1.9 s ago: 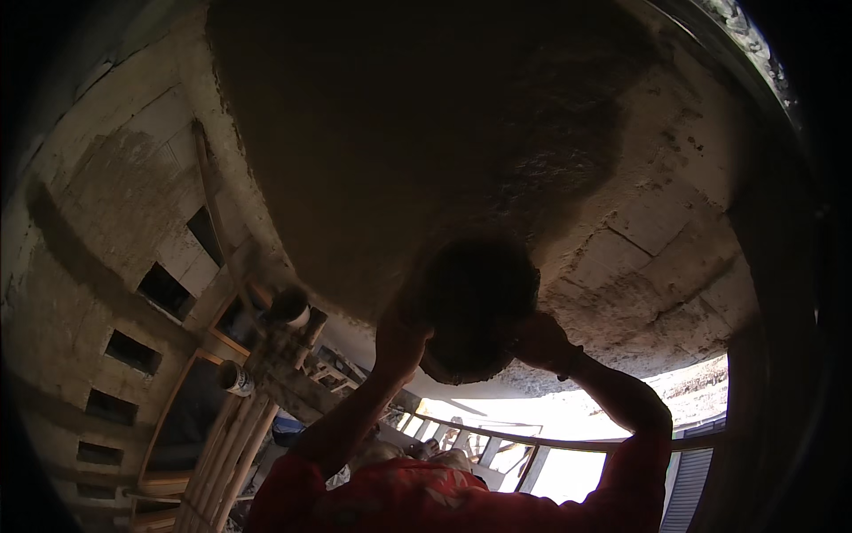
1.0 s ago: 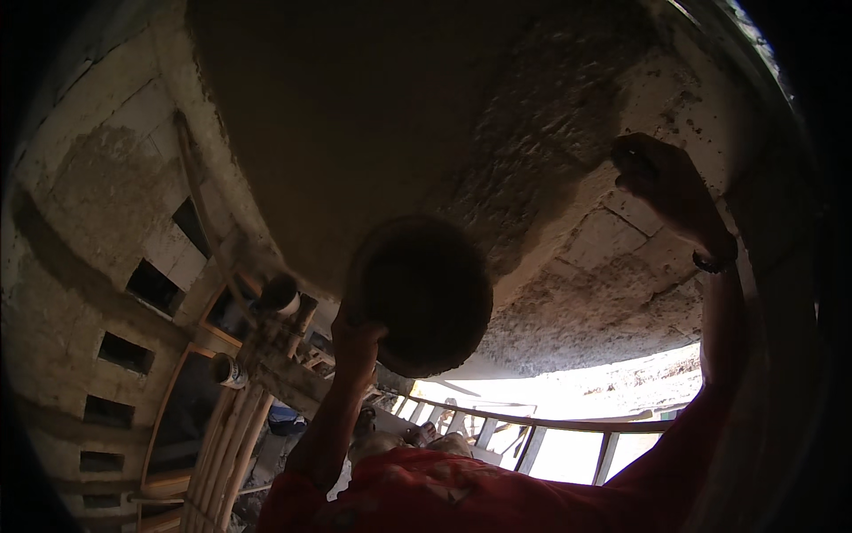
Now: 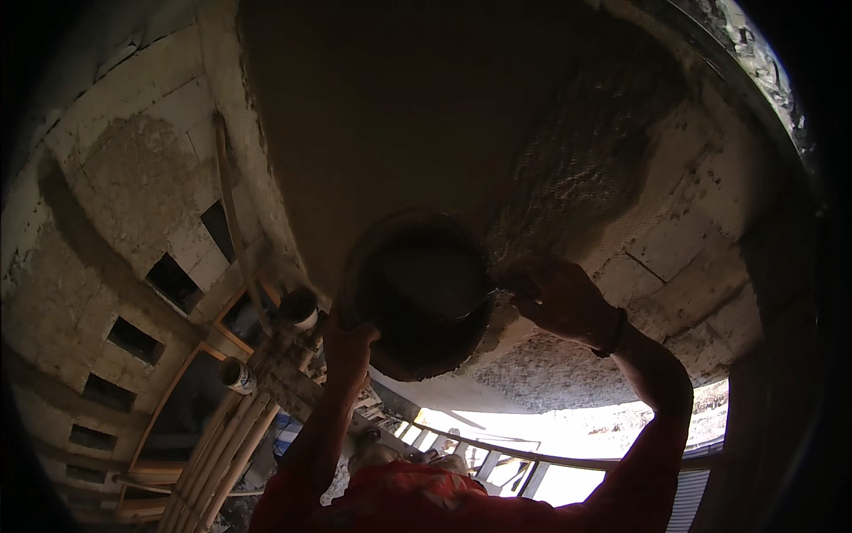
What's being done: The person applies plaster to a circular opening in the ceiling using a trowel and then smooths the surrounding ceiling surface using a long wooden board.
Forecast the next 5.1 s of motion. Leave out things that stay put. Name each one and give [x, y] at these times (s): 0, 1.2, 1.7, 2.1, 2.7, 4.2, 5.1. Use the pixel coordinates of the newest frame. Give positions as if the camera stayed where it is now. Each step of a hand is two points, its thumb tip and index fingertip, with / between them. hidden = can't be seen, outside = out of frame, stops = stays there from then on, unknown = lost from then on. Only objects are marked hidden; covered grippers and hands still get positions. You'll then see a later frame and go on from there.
mortar bucket: [417, 294] [462, 299] [433, 276] [387, 290] [431, 312] [321, 238] [278, 257]
wooden-handled trowel: [459, 282] [493, 305] [472, 278] [545, 198] [499, 338] [346, 244] [441, 59]
left hand: [375, 331]/[361, 293] [425, 323]/[421, 280] [383, 310]/[379, 279] [347, 329]/[334, 296] [397, 341]/[384, 301] [286, 268]/[284, 243] [252, 287]/[250, 265]
right hand: [517, 296]/[509, 274] [508, 313]/[507, 308] [519, 291]/[515, 265] [606, 200]/[601, 185] [525, 322]/[520, 314] [384, 254]/[380, 240] [436, 68]/[444, 61]

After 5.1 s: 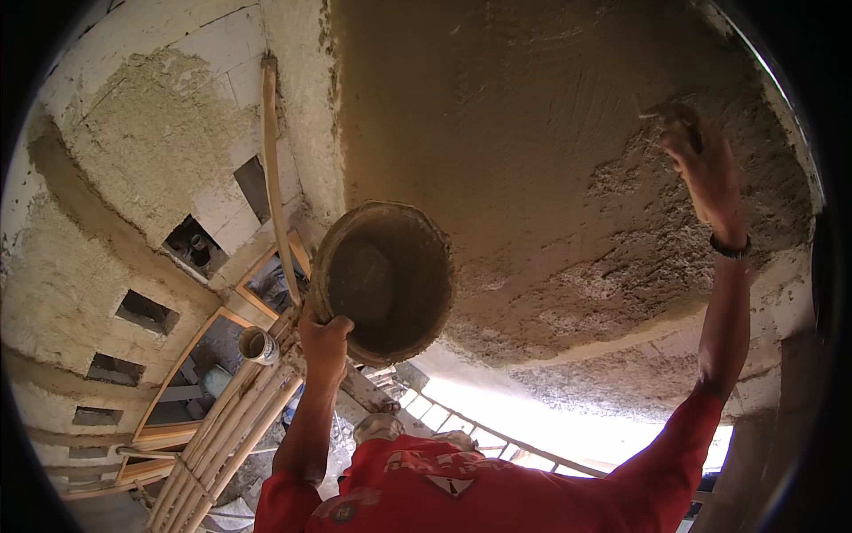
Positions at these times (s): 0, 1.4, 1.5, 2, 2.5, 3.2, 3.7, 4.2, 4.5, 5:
mortar bucket: [382, 282] [499, 359] [492, 357] [434, 318] [378, 295] [318, 322] [370, 300] [396, 294] [406, 288] [390, 286]
wooden-handled trowel: [670, 120] [528, 367] [536, 345] [450, 341] [399, 299] [481, 217] [407, 313] [421, 299] [439, 303] [395, 297]
left hand: [346, 323]/[338, 287] [474, 379]/[462, 347] [471, 377]/[460, 344] [415, 347]/[406, 312] [351, 323]/[343, 300] [305, 348]/[294, 333] [347, 327]/[339, 308] [366, 316]/[362, 292] [381, 315]/[377, 282] [360, 314]/[349, 292]
right hand: [668, 132]/[666, 120] [546, 377]/[536, 362] [546, 356]/[539, 343] [451, 355]/[449, 348] [429, 322]/[426, 304] [475, 238]/[478, 222] [414, 320]/[412, 314] [451, 310]/[441, 296] [447, 309]/[444, 303] [426, 316]/[423, 304]

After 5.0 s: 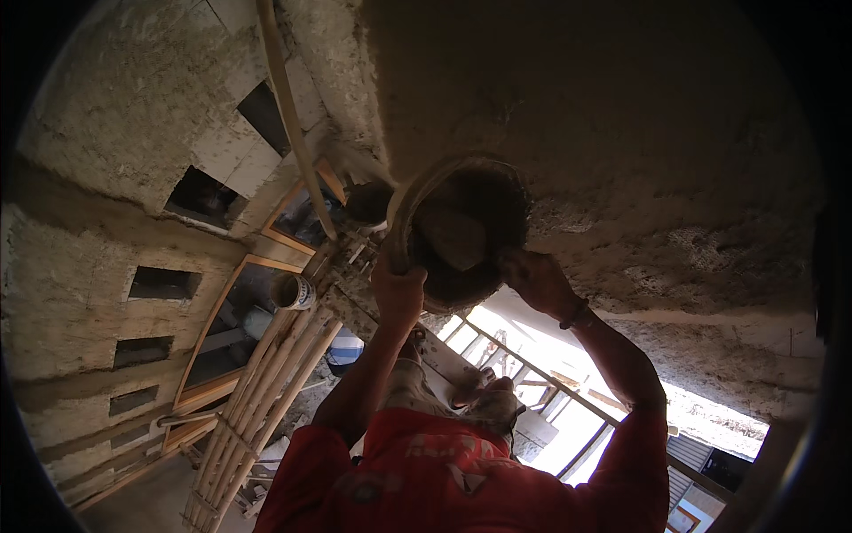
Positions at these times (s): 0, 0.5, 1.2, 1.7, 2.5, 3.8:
mortar bucket: [459, 231] [351, 250] [445, 233] [473, 234] [467, 239] [463, 259]
wooden-handled trowel: [466, 245] [429, 266] [471, 264] [532, 243] [486, 287] [496, 268]
left hand: [417, 272]/[400, 240] [326, 294]/[308, 272] [409, 279]/[392, 243] [427, 271]/[413, 223] [431, 295]/[414, 249] [435, 295]/[420, 271]
right hand: [508, 273]/[504, 256] [505, 274]/[483, 233] [508, 277]/[503, 268] [554, 262]/[536, 241] [493, 320]/[497, 302] [528, 303]/[529, 277]

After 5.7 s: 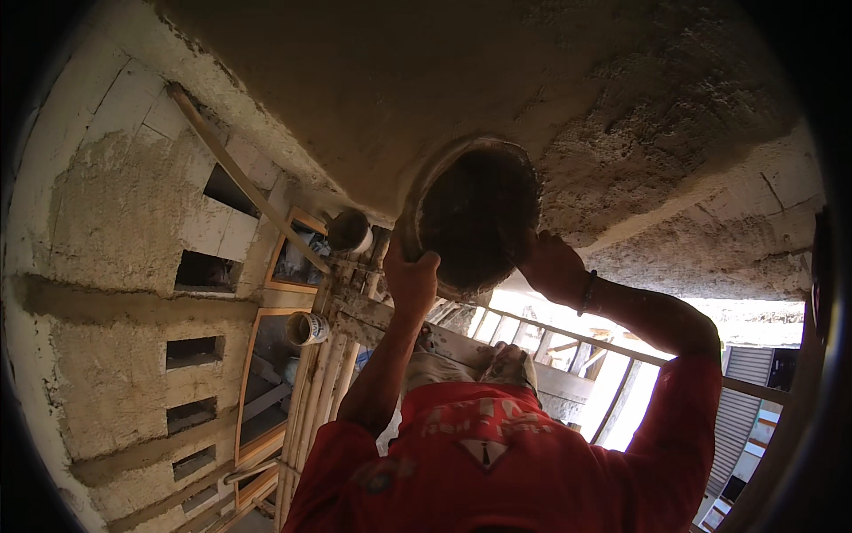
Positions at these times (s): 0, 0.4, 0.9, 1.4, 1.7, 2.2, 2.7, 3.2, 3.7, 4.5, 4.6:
mortar bucket: [471, 216] [494, 217] [513, 236] [432, 237] [436, 259] [454, 256] [433, 224] [458, 228] [457, 222] [475, 225] [465, 225]
wooden-handled trowel: [513, 243] [533, 222] [516, 267] [525, 270] [669, 155] [512, 288] [444, 257] [500, 253] [519, 246] [505, 240] [490, 247]
left hand: [431, 257]/[413, 217] [470, 266]/[449, 224] [476, 280]/[451, 240] [412, 290]/[378, 265] [412, 307]/[385, 284] [433, 309]/[404, 280] [421, 293]/[389, 259] [430, 281]/[402, 242] [441, 275]/[411, 239] [454, 270]/[420, 224] [446, 266]/[413, 223]
right hand: [527, 255]/[508, 225] [549, 232]/[546, 219] [535, 276]/[527, 265] [613, 290]/[601, 250] [674, 174]/[666, 148] [563, 302]/[555, 290] [454, 283]/[438, 257] [518, 257]/[510, 244] [539, 279]/[523, 251] [510, 255]/[508, 249] [502, 257]/[500, 255]

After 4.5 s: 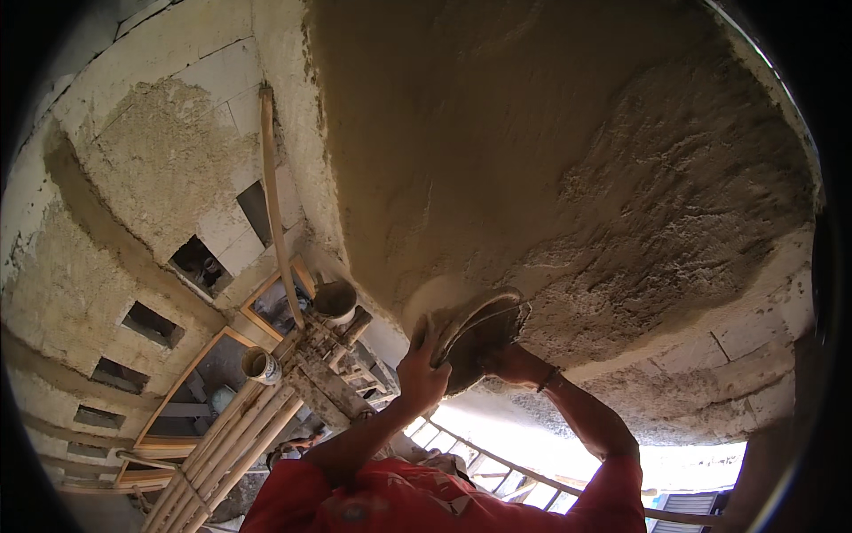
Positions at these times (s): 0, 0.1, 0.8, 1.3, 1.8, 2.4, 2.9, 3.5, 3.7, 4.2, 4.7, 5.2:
mortar bucket: [466, 333] [459, 331] [389, 290] [336, 304] [335, 326] [362, 350] [327, 363] [302, 381] stops
wooden-handled trowel: [479, 354] [468, 356] [455, 273] [351, 162] [584, 20] [403, 353] [365, 379] [376, 370] [367, 356] [342, 302] [323, 310] [323, 310]
left hand: [438, 362]/[426, 319] [433, 357]/[422, 316] [348, 331]/[336, 298] [306, 348]/[292, 320] [310, 364]/[298, 341] [340, 378]/[333, 366] [309, 391]/[302, 382] [296, 403]/[292, 405] [294, 402]/[291, 404] [299, 390]/[295, 392] [307, 393]/[301, 392] [282, 292]/[265, 290]
right hand: [480, 367]/[479, 363] [474, 367]/[472, 365] [500, 321]/[502, 280] [434, 166]/[429, 88] [599, 48]/[606, 37] [389, 362]/[397, 357] [337, 370]/[349, 379] [367, 366]/[367, 376] [360, 354]/[357, 360] [331, 294]/[330, 300] [375, 386]/[379, 392] [386, 392]/[391, 395]

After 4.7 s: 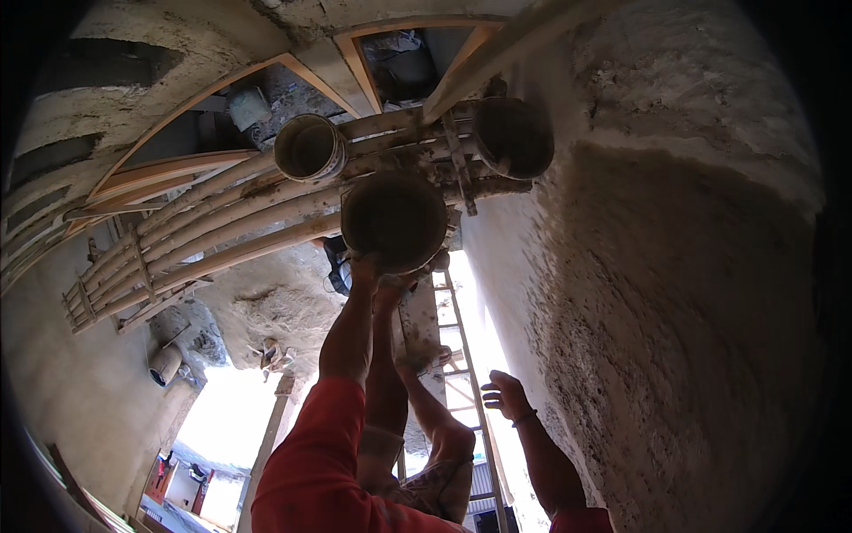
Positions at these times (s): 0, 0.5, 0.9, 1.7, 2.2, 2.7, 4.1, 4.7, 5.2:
long wooden board: [499, 53] [499, 53] outside outside [664, 62] [479, 329] [486, 406] [497, 403] [511, 395]
left hand: [383, 260]/[374, 245] [521, 131]/[476, 80] unknown
right hand: [496, 375]/[491, 375] [506, 419]/[504, 409] [494, 464]/[493, 454] [487, 467]/[491, 452] [466, 468]/[469, 465] [503, 460]/[502, 434] [522, 496]/[534, 502] [519, 472]/[522, 473] [524, 445]/[522, 441]

